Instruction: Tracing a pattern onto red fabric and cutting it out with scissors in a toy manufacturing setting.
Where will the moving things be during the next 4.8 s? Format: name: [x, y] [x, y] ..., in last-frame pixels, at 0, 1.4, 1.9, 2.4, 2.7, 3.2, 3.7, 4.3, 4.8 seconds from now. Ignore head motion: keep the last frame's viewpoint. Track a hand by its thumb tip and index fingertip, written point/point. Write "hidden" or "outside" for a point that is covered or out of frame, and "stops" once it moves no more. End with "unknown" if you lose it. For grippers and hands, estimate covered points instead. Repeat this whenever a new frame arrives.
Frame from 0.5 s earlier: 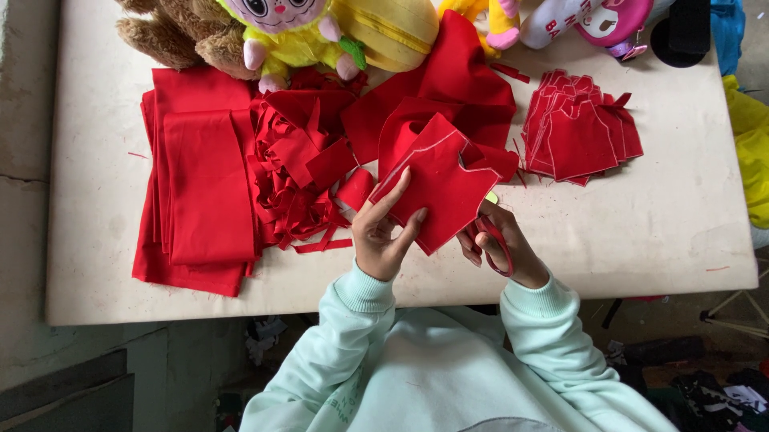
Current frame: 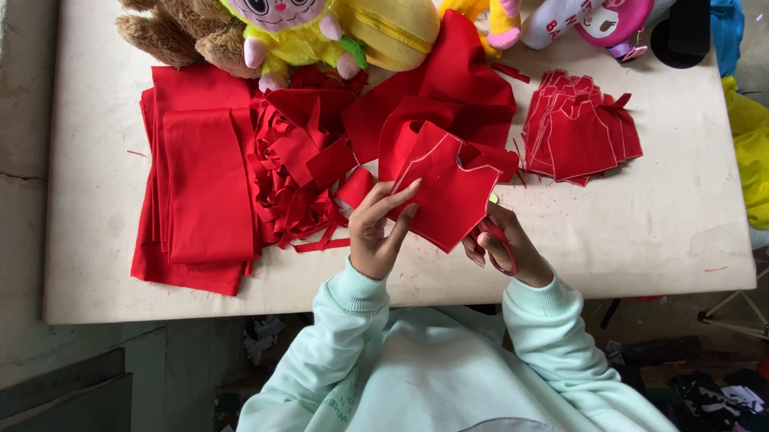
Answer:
red fabric piece with white traced outline: [441, 187] [432, 211] [430, 215] [431, 215] [432, 214] stops
left hand: [411, 205]/[411, 182] [424, 224]/[426, 180] [424, 224]/[429, 185] [425, 224]/[431, 187] [425, 224]/[430, 185] [424, 226]/[431, 187] [424, 225]/[430, 185] [431, 226]/[431, 185] [420, 219]/[427, 185]
right hand: [479, 236]/[461, 231] [478, 249]/[462, 238] [479, 249]/[461, 242] [475, 251]/[462, 241] [474, 246]/[458, 238] [474, 248]/[458, 240] [469, 244]/[454, 236] [469, 243]/[454, 237] [466, 244]/[445, 238]

